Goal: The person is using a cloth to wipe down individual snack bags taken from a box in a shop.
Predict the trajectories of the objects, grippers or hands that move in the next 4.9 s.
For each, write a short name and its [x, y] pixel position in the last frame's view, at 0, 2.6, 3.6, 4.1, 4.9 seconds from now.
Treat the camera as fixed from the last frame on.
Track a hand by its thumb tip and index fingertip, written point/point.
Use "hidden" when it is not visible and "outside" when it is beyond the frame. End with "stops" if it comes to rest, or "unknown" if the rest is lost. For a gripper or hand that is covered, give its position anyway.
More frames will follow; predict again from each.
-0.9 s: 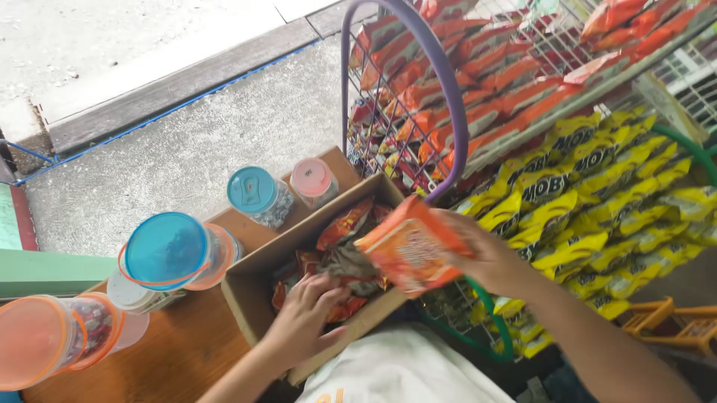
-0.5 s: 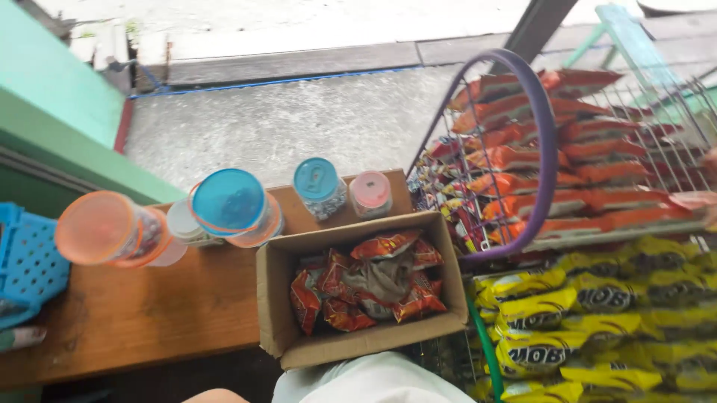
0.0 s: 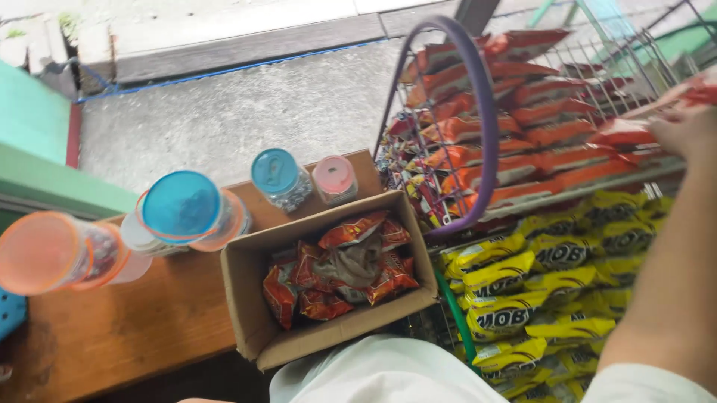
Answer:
beige cloth: [351, 266] [351, 266] [402, 318] [384, 324] [406, 352]
left hand: [180, 373]/[203, 356] [423, 332]/[430, 331] [344, 239]/[349, 218] [366, 339]/[376, 335] [390, 355]/[385, 351]

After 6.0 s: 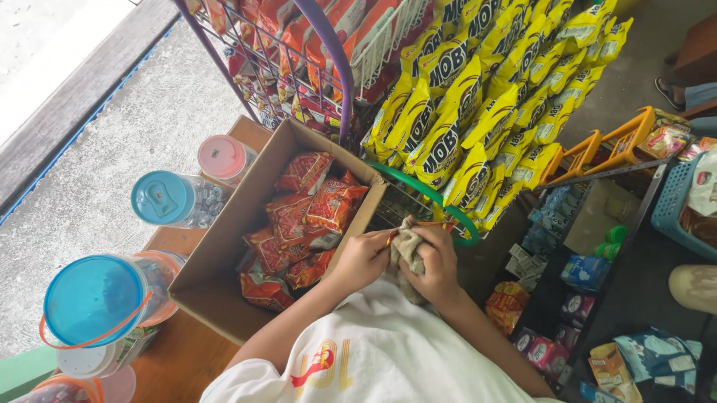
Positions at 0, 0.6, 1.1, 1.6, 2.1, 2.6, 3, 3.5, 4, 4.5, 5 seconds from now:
beige cloth: [409, 255] [481, 239] [433, 243] [478, 225] [445, 248] [467, 230] [446, 243] [520, 228] [476, 239] [520, 247] [564, 279]
orange snack bag: [423, 227] [405, 248] [408, 253] [399, 238] [416, 254] [407, 239] [391, 238] [420, 255] [434, 245] [433, 247] [510, 276]
left hand: [391, 251]/[398, 247] [387, 245]/[397, 230] [409, 260]/[406, 258] [386, 241]/[386, 221] [426, 263]/[420, 258] [404, 241]/[402, 240] [422, 251]/[420, 254] [409, 245]/[406, 245] [438, 257]/[441, 252] [412, 236]/[416, 231] [496, 264]/[499, 259]
right hand: [401, 248]/[410, 246] [484, 223]/[506, 212] [426, 220]/[438, 207] [481, 216]/[507, 200] [442, 228]/[450, 212] [464, 228]/[492, 206] [435, 230]/[455, 215] [512, 213]/[537, 199] [464, 235]/[485, 213] [505, 247]/[541, 233] [562, 268]/[561, 258]

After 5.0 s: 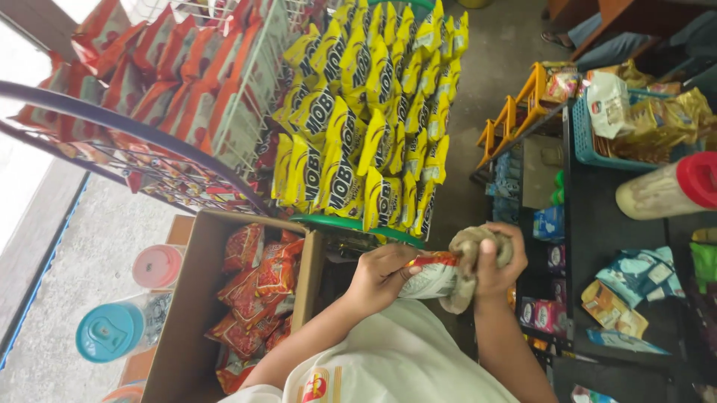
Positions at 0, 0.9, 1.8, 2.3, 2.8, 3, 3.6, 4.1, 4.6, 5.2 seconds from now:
beige cloth: [474, 257] [520, 233] [501, 228] [471, 233] [496, 249] [528, 234] [487, 244] [513, 243] [475, 237] [515, 238]
orange snack bag: [428, 274] [410, 240] [439, 218] [428, 238] [427, 233] [427, 224] [437, 234] [422, 238] [420, 239] [434, 240]
left hand: [420, 265]/[422, 258] [383, 214]/[388, 217] [416, 211]/[418, 207] [458, 243]/[454, 241] [440, 244]/[441, 237] [417, 225]/[417, 220] [475, 255]/[471, 251] [412, 243]/[416, 235] [469, 247]/[466, 243] [427, 237]/[425, 238]
right hand: [483, 241]/[483, 230] [551, 210]/[547, 203] [480, 241]/[531, 218] [459, 221]/[477, 207] [513, 205]/[511, 204] [574, 197]/[561, 200] [482, 232]/[499, 216] [545, 198]/[528, 206] [476, 227]/[485, 214] [555, 206]/[543, 203]

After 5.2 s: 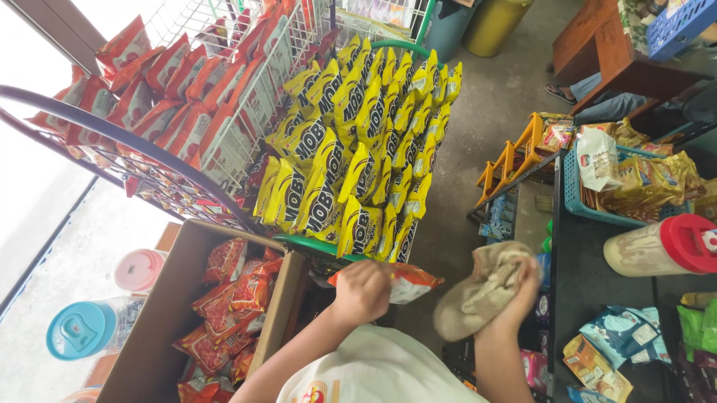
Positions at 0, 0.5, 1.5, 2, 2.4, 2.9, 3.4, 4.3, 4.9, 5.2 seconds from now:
beige cloth: [483, 289] [444, 281] [434, 284] [439, 277] [444, 301] [438, 278] [488, 287] [468, 279] [532, 281] [436, 278]
orange snack bag: [400, 281] [390, 279] [385, 285] [396, 282] [409, 301] [398, 276] [396, 270] [422, 273] [438, 263] [442, 267]
left hand: [394, 276]/[391, 278] [418, 298]/[422, 291] [414, 299]/[414, 295] [386, 268]/[385, 272] [419, 300]/[420, 295] [385, 262]/[382, 266] [366, 242]/[370, 249] [381, 255]/[395, 219] [426, 280]/[421, 247] [427, 279]/[421, 265]
right hand: [521, 263]/[513, 258] [448, 270]/[451, 258] [448, 273]/[446, 263] [448, 284]/[479, 268] [466, 269]/[444, 261] [447, 276]/[488, 257] [538, 248]/[519, 243] [434, 294]/[467, 260] [523, 274]/[546, 261] [412, 281]/[441, 265]

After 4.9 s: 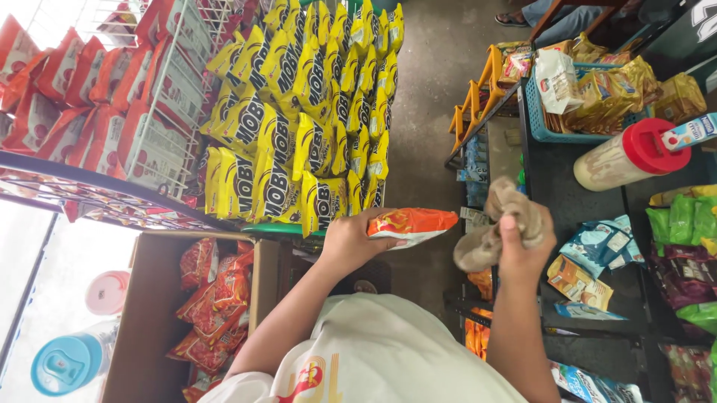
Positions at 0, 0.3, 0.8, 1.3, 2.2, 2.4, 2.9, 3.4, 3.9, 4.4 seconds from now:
beige cloth: [502, 224] [407, 243] [410, 247] [441, 225] [438, 227] [422, 248] [438, 235] [421, 244] [479, 207] [436, 242]
orange snack bag: [410, 226] [415, 229] [379, 248] [378, 241] [372, 242] [378, 246] [387, 249] [394, 266] [372, 232] [387, 263]
left hand: [401, 245]/[390, 214] [401, 244]/[393, 232] [379, 256]/[368, 246] [367, 258]/[357, 238] [363, 265]/[348, 244] [377, 263]/[358, 244] [375, 288]/[357, 222] [411, 295]/[395, 229] [367, 243]/[361, 215] [386, 274]/[387, 240]
right hand: [492, 220]/[514, 201] [384, 252]/[410, 228] [387, 263]/[414, 235] [425, 233]/[448, 210] [451, 220]/[455, 200] [434, 219]/[436, 208] [429, 224]/[443, 207] [420, 237]/[418, 227] [488, 199]/[487, 186] [440, 216]/[453, 194]

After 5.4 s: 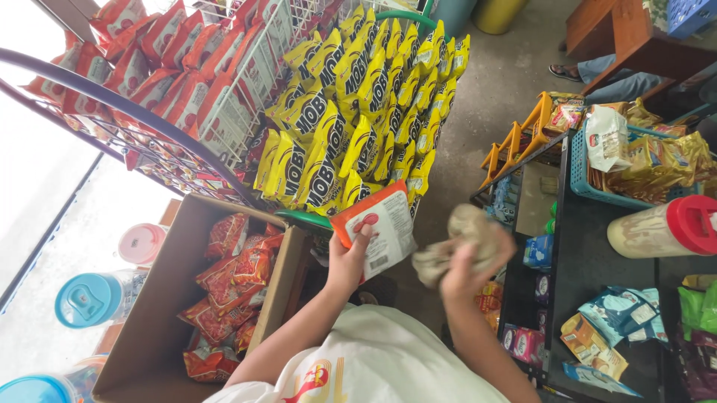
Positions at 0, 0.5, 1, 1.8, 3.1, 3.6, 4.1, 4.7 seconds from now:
beige cloth: [460, 244] [406, 241] [411, 239] [419, 247] [379, 261] [418, 226] [364, 235] [332, 278]
orange snack bag: [376, 229] [402, 222] [391, 231] [382, 236] [397, 214] [380, 252] [368, 250] [350, 225]
left hand: [370, 228]/[370, 222] [383, 243]/[390, 231] [369, 238]/[388, 233] [346, 228]/[372, 233] [366, 242]/[385, 236] [334, 219]/[384, 216] [331, 217]/[367, 212] [307, 217]/[343, 200]
right hand: [452, 245]/[483, 225] [391, 255]/[415, 229] [400, 253]/[418, 225] [415, 221]/[421, 198] [368, 279]/[376, 247] [406, 234]/[411, 201] [356, 259]/[352, 220] [331, 302]/[322, 263]

